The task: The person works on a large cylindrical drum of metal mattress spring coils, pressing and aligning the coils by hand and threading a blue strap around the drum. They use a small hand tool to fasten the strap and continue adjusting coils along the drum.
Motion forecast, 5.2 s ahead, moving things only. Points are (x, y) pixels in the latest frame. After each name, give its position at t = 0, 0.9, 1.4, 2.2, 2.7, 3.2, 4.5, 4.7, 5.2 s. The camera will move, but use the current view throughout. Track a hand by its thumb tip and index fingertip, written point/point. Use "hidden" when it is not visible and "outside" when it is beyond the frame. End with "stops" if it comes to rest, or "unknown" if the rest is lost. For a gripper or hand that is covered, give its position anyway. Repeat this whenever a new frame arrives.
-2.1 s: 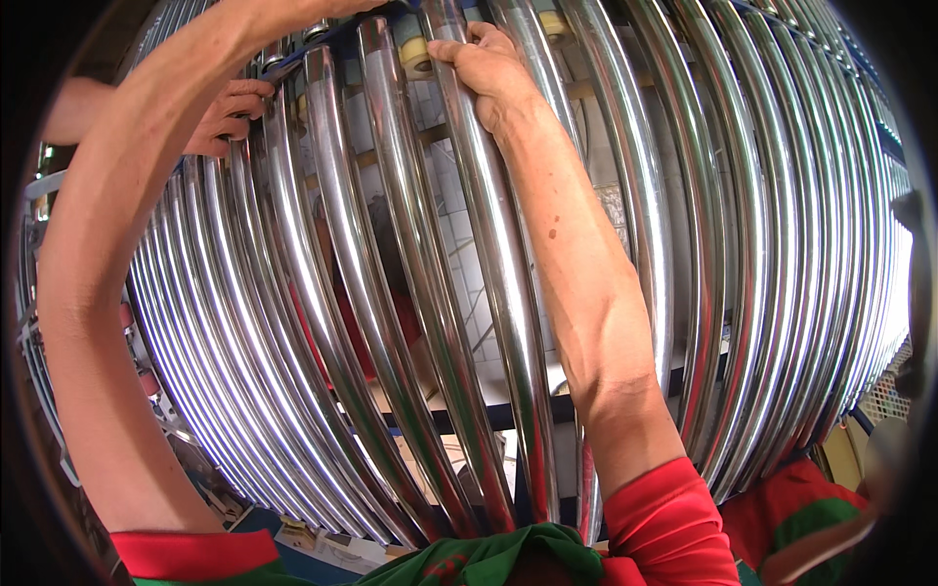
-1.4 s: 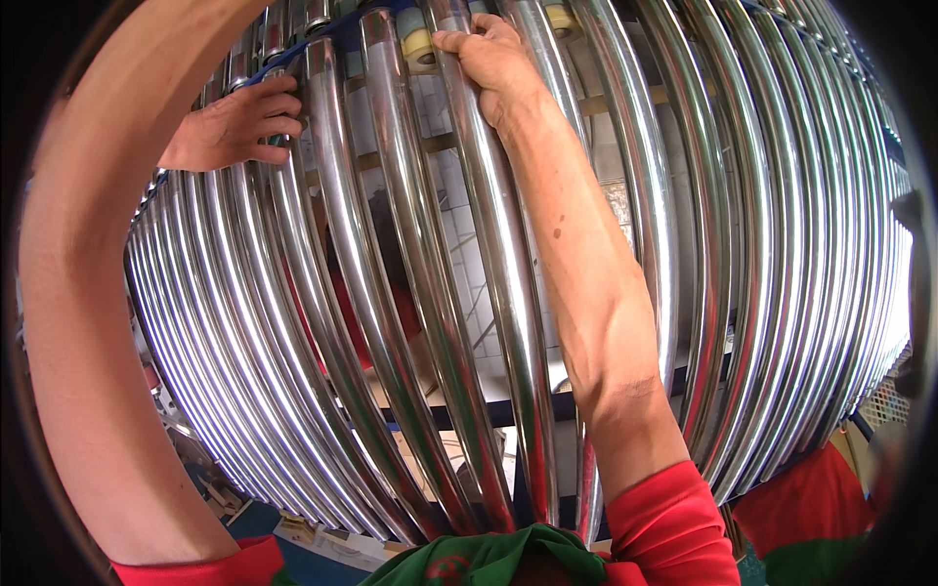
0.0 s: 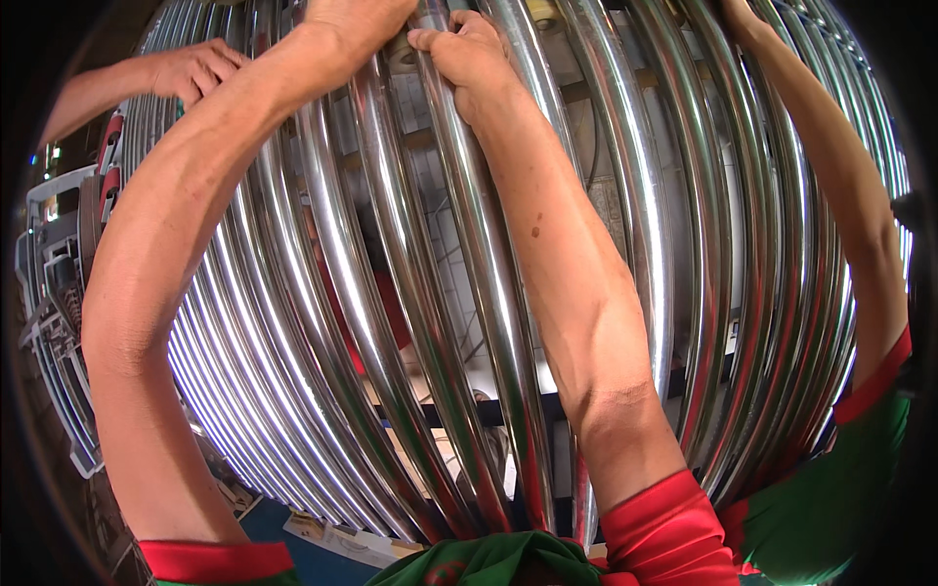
thin silver hex key: hidden (365, 6) outside outside (429, 56) (422, 46) (416, 38) stops
small green-handled pliers: hidden hidden hidden hidden hidden hidden (191, 124) (209, 133) (242, 126)
left hand: (370, 14)/(360, 16) (338, 4)/(323, 10) (385, 17)/(379, 18) (388, 140)/(346, 97) (393, 137)/(350, 95) (392, 145)/(354, 104) (205, 154)/(183, 120) (187, 136)/(196, 104) (254, 140)/(242, 125)
right hand: (411, 33)/(439, 23) (411, 26)/(453, 10) outside outside (431, 67)/(441, 61) (420, 60)/(434, 59) (422, 56)/(434, 57) stops

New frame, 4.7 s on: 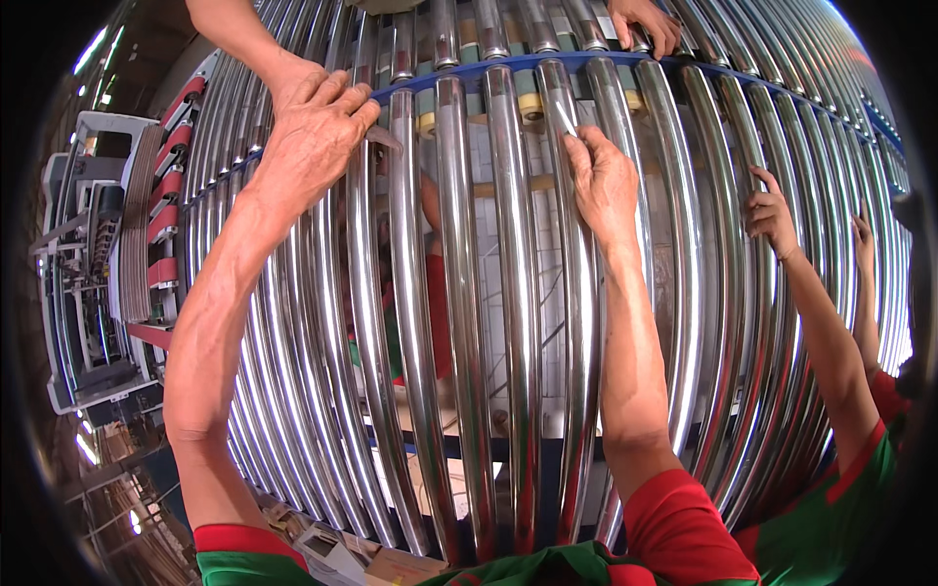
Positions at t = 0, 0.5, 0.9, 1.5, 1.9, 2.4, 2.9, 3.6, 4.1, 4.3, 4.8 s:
thin silver hex key: (567, 122) (568, 122) (566, 122) (565, 123) (566, 124) (562, 119) (563, 117) (565, 119) (564, 114) (573, 104) (598, 97)
small green-handled pliers: (369, 132) (379, 137) (399, 109) (416, 101) (415, 82) (412, 89) (409, 95) (403, 94) (398, 93) (383, 108) (513, 64)
left hand: (347, 125)/(363, 99) (391, 154)/(376, 136) (403, 123)/(393, 94) (418, 127)/(415, 104) (407, 97)/(408, 87) (423, 115)/(401, 90) (414, 118)/(394, 105) (423, 117)/(398, 108) (406, 108)/(381, 94) (396, 114)/(374, 95) (504, 82)/(493, 51)
right hand: (570, 138)/(573, 140) (570, 136)/(576, 138) (572, 139)/(574, 140) (571, 138)/(573, 141) (570, 138)/(572, 141) (569, 131)/(571, 130) (567, 130)/(569, 131) (565, 132)/(571, 127) (570, 130)/(571, 131) (576, 123)/(575, 126) (594, 115)/(582, 117)

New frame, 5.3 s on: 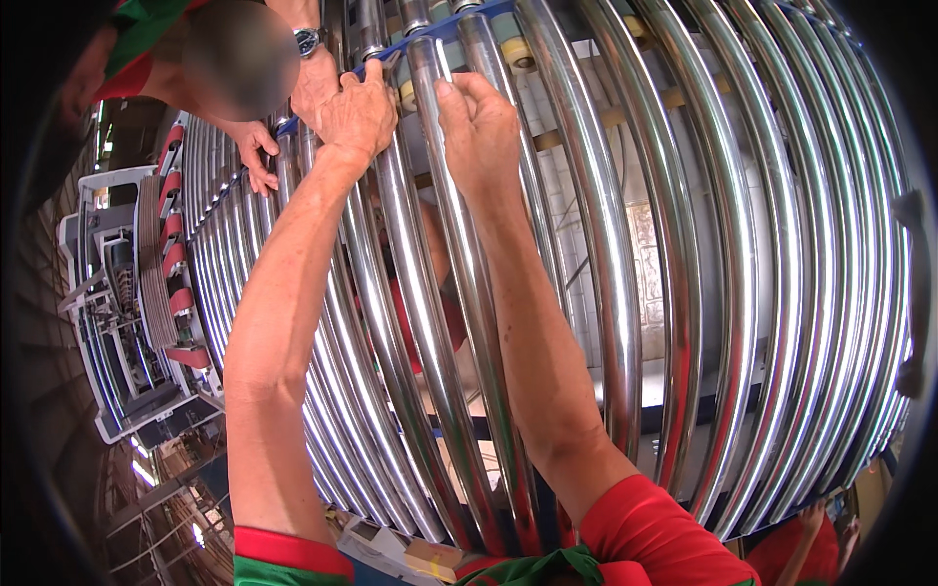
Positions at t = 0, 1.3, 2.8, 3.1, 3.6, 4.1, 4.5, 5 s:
thin silver hex key: (443, 64) (447, 64) (431, 75) (430, 76) (431, 75) (466, 63) (505, 55) (507, 56)
small green-handled pliers: hidden (381, 69) hidden (366, 99) (367, 96) (366, 111) hidden hidden
left hand: (388, 85)/(368, 70) (365, 88)/(374, 66) (388, 75)/(380, 75) (394, 62)/(404, 84) (388, 76)/(388, 94) (394, 85)/(380, 87) (411, 84)/(385, 71) (400, 90)/(386, 78)
right hand: (443, 85)/(439, 93) (447, 86)/(435, 97) (429, 99)/(428, 103) (430, 97)/(428, 102) (427, 96)/(426, 100) (460, 76)/(453, 80) (496, 59)/(488, 72) (501, 65)/(495, 70)

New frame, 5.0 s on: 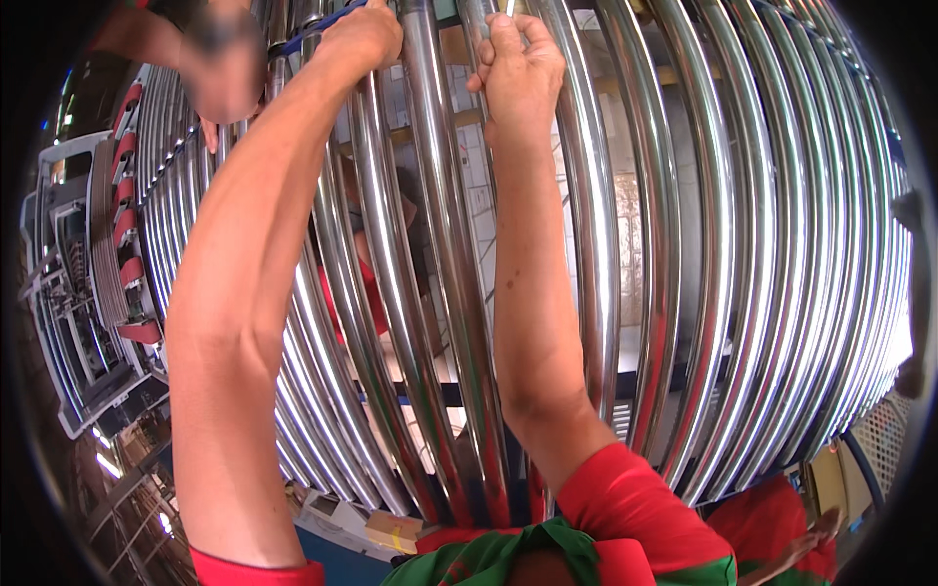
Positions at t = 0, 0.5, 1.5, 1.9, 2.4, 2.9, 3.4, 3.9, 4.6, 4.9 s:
thin silver hex key: (510, 9) (537, 9) (512, 10) (511, 10) (509, 12) (462, 12) (454, 16) (444, 23) (436, 28) (442, 31)
small green-handled pliers: hidden hidden hidden outside outside outside hidden hidden (341, 28) hidden
left hand: (381, 37)/(367, 25) (374, 78)/(364, 66) (418, 12)/outside outside outside (347, 20)/(345, 4) (359, 23)/(358, 10) (374, 38)/(364, 22) (357, 14)/(357, 14) (380, 31)/(368, 13)
right hand: (502, 17)/(493, 22) (524, 21)/(512, 31) (501, 30)/(495, 36) (505, 30)/(498, 38) (506, 33)/(499, 41) (454, 33)/(439, 35) (448, 36)/(434, 40) (438, 43)/(427, 44) (435, 48)/(422, 56) (438, 45)/(427, 55)

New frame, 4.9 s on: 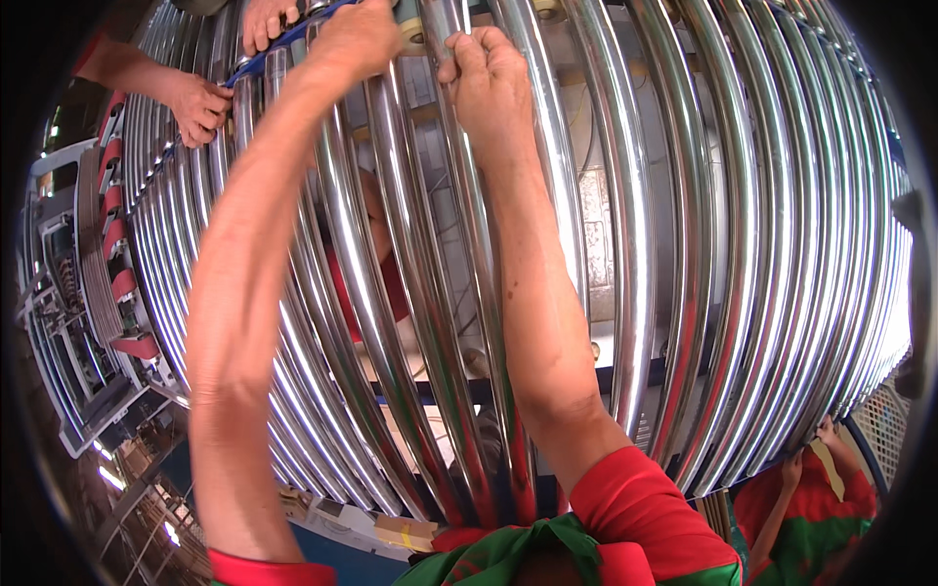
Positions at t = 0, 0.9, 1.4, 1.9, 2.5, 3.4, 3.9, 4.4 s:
left hand: (393, 18)/outside (390, 25)/(383, 17) (394, 27)/(387, 24) (406, 31)/(397, 20) (278, 81)/(274, 62) (291, 81)/(276, 67) (297, 70)/(294, 63) (279, 84)/(265, 71)

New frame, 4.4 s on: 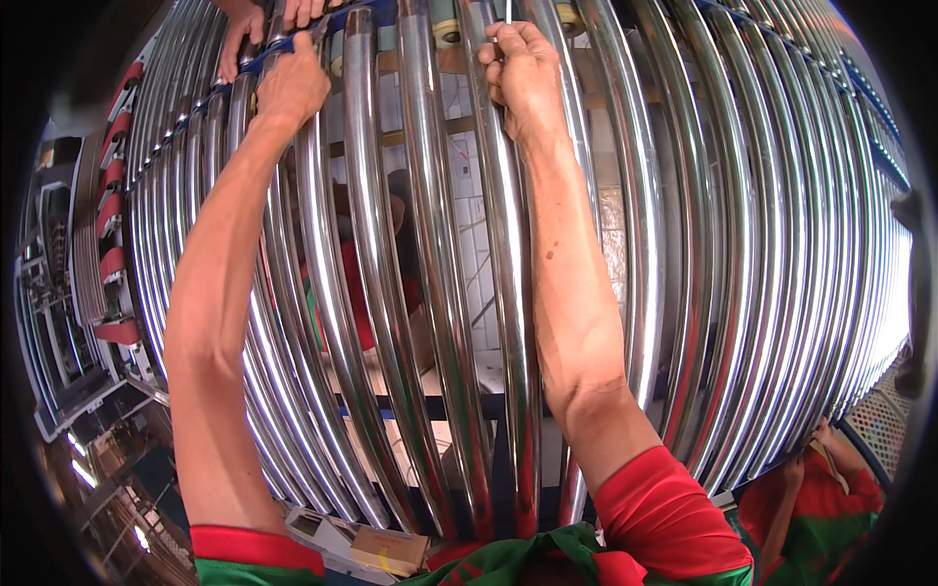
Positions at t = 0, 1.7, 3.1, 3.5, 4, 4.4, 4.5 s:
thin silver hex key: (509, 13) (637, 64) (640, 64) (641, 64) (636, 73) (634, 63) (649, 67)
left hand: (311, 66)/(298, 52) outside outside outside outside (545, 6)/outside (547, 14)/outside
right hand: (504, 29)/(486, 32) (640, 85)/(641, 87) (640, 82)/(645, 92) (642, 81)/(644, 86) (639, 84)/(635, 91) (637, 80)/(640, 84) (647, 78)/(652, 80)

